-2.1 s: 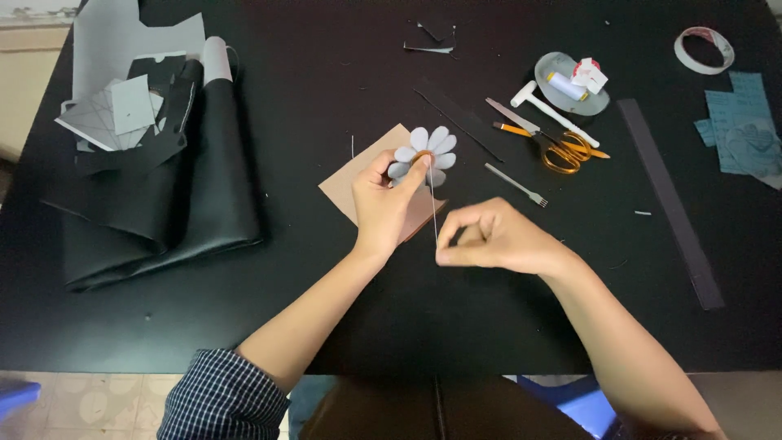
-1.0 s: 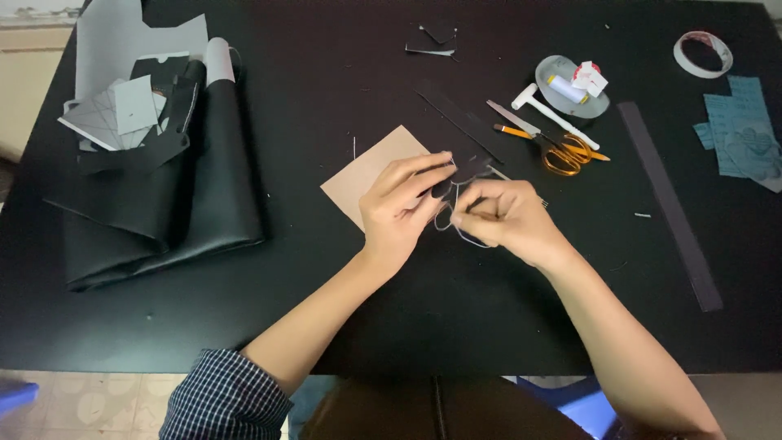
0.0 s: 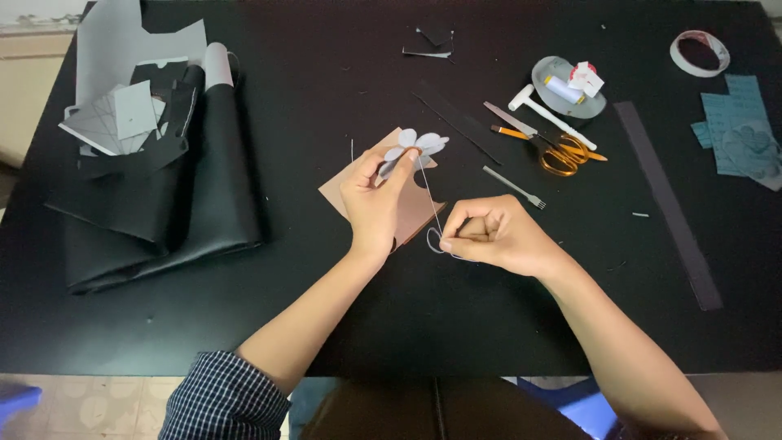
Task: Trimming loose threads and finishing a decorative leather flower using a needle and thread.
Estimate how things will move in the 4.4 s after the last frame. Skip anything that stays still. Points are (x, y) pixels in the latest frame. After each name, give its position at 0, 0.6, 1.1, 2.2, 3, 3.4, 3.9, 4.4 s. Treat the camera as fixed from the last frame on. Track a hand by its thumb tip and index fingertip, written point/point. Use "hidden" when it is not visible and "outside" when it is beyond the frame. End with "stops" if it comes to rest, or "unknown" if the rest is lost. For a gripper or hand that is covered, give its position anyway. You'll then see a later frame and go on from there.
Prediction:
light blue leather flower: (412, 153) (414, 156) (409, 153) (428, 164) (453, 177) (453, 177) (452, 180) (455, 186)
needle with white thread: (436, 224) (478, 203) (482, 184) (492, 223) (459, 183) (459, 182) (464, 193) (480, 170)
left hand: (417, 156)/(410, 150) (410, 156)/(405, 149) (404, 151)/(398, 144) (425, 159)/(419, 155) (448, 176)/(443, 164) (451, 179)/(447, 165) (450, 187)/(459, 175) (452, 199)/(464, 184)
right hand: (448, 247)/(441, 247) (520, 165)/(524, 182) (568, 131)/(563, 94) (519, 164)/(523, 172) (463, 187)/(459, 176) (468, 186)/(461, 178) (474, 190)/(465, 182) (479, 190)/(471, 189)

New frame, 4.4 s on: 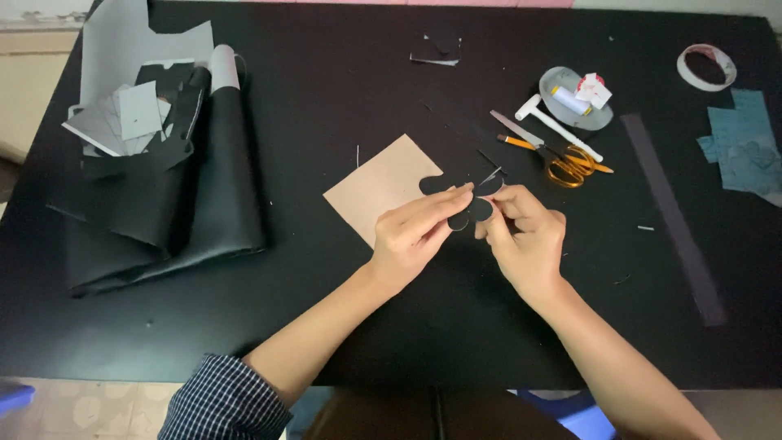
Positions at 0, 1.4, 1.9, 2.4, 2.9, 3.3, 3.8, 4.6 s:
light blue leather flower: (464, 198) (458, 190) (472, 210) (449, 182) (453, 187) (462, 199) (467, 203) (448, 178)
needle with white thread: (489, 181) (471, 212) (483, 223) (532, 148) (538, 179) (486, 226) (500, 225) (527, 171)
left hand: (460, 211)/(473, 196) (461, 186)/(456, 176) (474, 203)/(473, 190) (445, 182)/(451, 173) (449, 187)/(456, 180) (464, 192)/(463, 181) (465, 196)/(467, 182) (443, 173)/(443, 162)
right hand: (487, 202)/(480, 201) (518, 165)/(506, 156) (486, 194)/(485, 197) (634, 127)/(633, 121) (658, 137)/(659, 141) (482, 206)/(471, 189) (494, 186)/(489, 184) (553, 155)/(558, 164)

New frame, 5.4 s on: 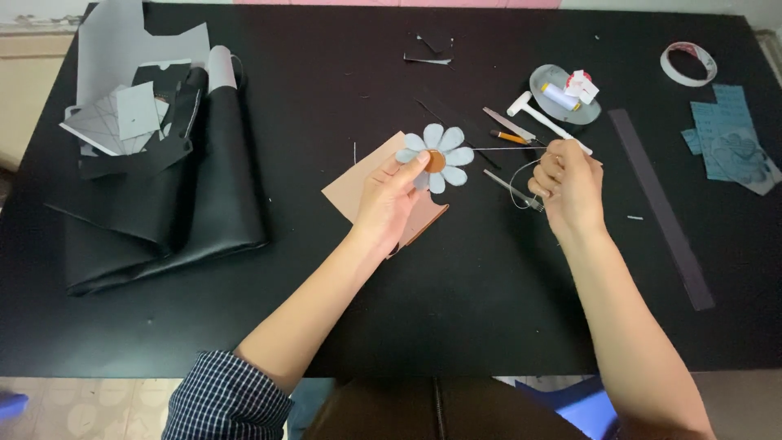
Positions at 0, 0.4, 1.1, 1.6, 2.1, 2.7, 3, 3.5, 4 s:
light blue leather flower: (435, 159) (429, 154) (459, 189) (463, 194) (464, 203) (459, 204) (461, 200) (462, 199) (467, 197)
needle with white thread: (516, 159) (518, 155) (498, 180) (490, 169) (486, 166) (485, 166) (486, 167) (487, 165) hidden
left hand: (426, 157)/(426, 145) (421, 152)/(421, 141) (455, 182)/(455, 170) (458, 186)/(459, 173) (462, 197)/(464, 188) (458, 199)/(458, 192) (459, 193)/(459, 189) (460, 193)/(460, 186) (467, 193)/(470, 178)
right hand: (547, 153)/(563, 162) (549, 149)/(559, 158) (484, 178)/(479, 175) (487, 180)/(479, 180) (493, 176)/(483, 189) (484, 183)/(478, 192) (486, 190)/(474, 191) (484, 195)/(474, 196) (470, 208)/(467, 195)

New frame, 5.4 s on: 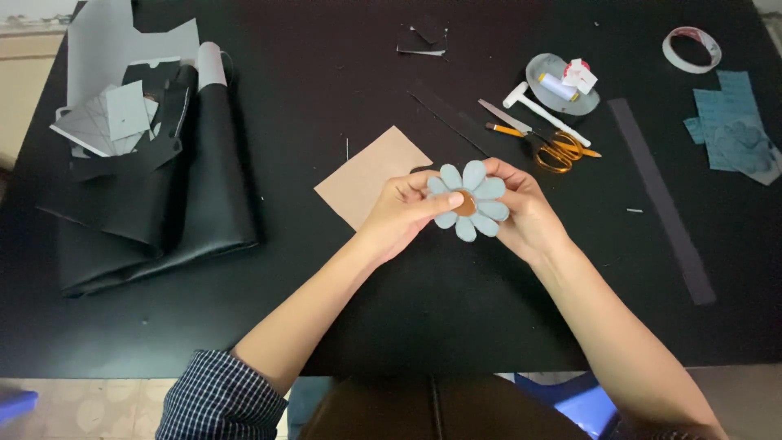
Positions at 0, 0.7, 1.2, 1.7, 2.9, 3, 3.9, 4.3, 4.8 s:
light blue leather flower: (468, 202) (466, 205) (433, 163) (446, 184) (399, 145) (392, 144) (441, 175) stops
needle with white thread: hidden (470, 222) (448, 186) (459, 178) (467, 139) (469, 130) (455, 191) (454, 193) (450, 200)
left hand: (461, 199)/(464, 179) (471, 207)/(466, 194) (438, 164)/(437, 154) (456, 186)/(454, 154) (403, 143)/(396, 145) (396, 142)/(389, 142) (446, 182)/(445, 179) stops
right hand: (472, 184)/(470, 176) (471, 185)/(472, 174) (502, 152)/(478, 169) (458, 182)/(450, 205) (513, 151)/(513, 146) (540, 143)/(538, 141) (471, 181)/(470, 176) (461, 189)/(465, 196) (457, 194)/(461, 200)

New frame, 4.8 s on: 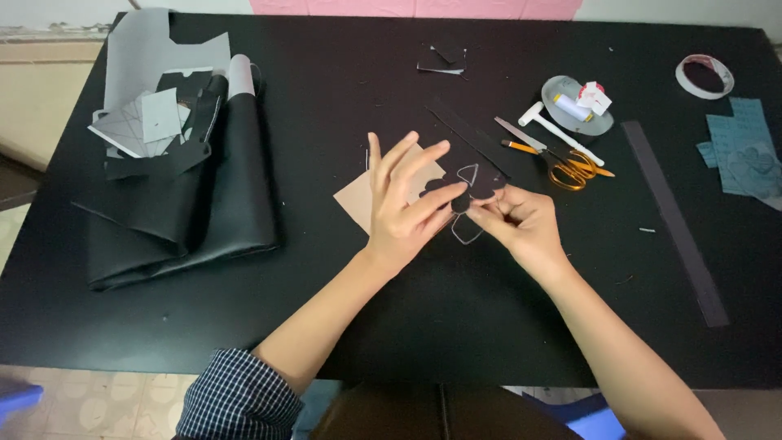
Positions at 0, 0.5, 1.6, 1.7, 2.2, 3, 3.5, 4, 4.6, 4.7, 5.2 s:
light blue leather flower: (464, 187) (431, 157) (430, 163) (442, 173) (460, 186) (464, 186) (465, 188) (460, 187) (464, 195) (464, 196) (467, 204)
needle with white thread: (467, 213) (443, 219) (473, 229) (470, 231) (466, 218) (466, 219) (465, 218) (463, 219) (463, 224) (465, 226) (466, 243)
left hand: (464, 194)/(467, 189) (432, 162)/(425, 158) (434, 157)/(429, 154) (445, 171)/(438, 167) (461, 193)/(455, 184) (463, 194)/(460, 184) (473, 196)/(470, 190) (466, 197)/(462, 190) (463, 201)/(468, 192) (462, 199)/(468, 194) (465, 204)/(471, 200)
right hand: (474, 207)/(477, 214) (449, 247)/(445, 246) (498, 201)/(472, 196) (495, 199)/(473, 180) (485, 201)/(474, 193) (485, 202)/(476, 197) (484, 202)/(477, 198) (479, 201)/(473, 198) (483, 207)/(472, 217) stops

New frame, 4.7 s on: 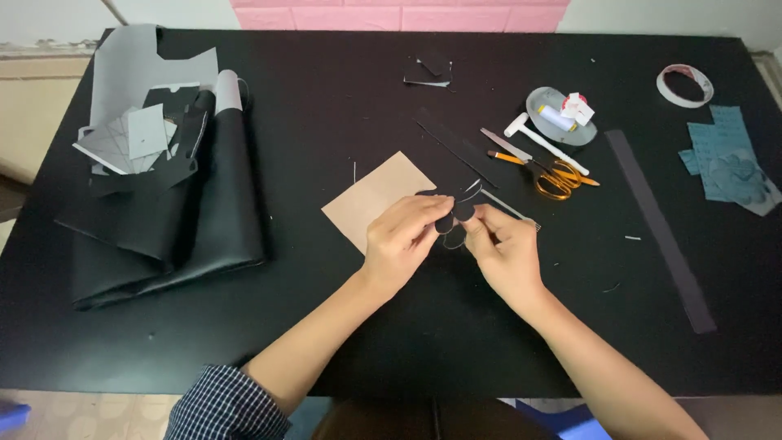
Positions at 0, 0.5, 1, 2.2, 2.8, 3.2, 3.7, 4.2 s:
light blue leather flower: (451, 207) (453, 215) (454, 208) (425, 174) (468, 216) (466, 218) (450, 197) (449, 195)
needle with white thread: (453, 236) (454, 253) (451, 252) (438, 247) (464, 238) (463, 256) (477, 239) (465, 217)
left hand: (449, 209)/(455, 204) (452, 215)/(457, 211) (451, 211)/(456, 206) (419, 170)/(415, 170) (455, 212)/(457, 218) (450, 209)/(456, 217) (431, 192)/(440, 197) (449, 207)/(451, 212)
right hand: (471, 215)/(456, 226) (473, 219)/(458, 230) (472, 215)/(453, 234) (441, 252)/(442, 272) (463, 219)/(458, 228) (465, 231)/(466, 249) (537, 194)/(505, 184) (473, 212)/(469, 215)

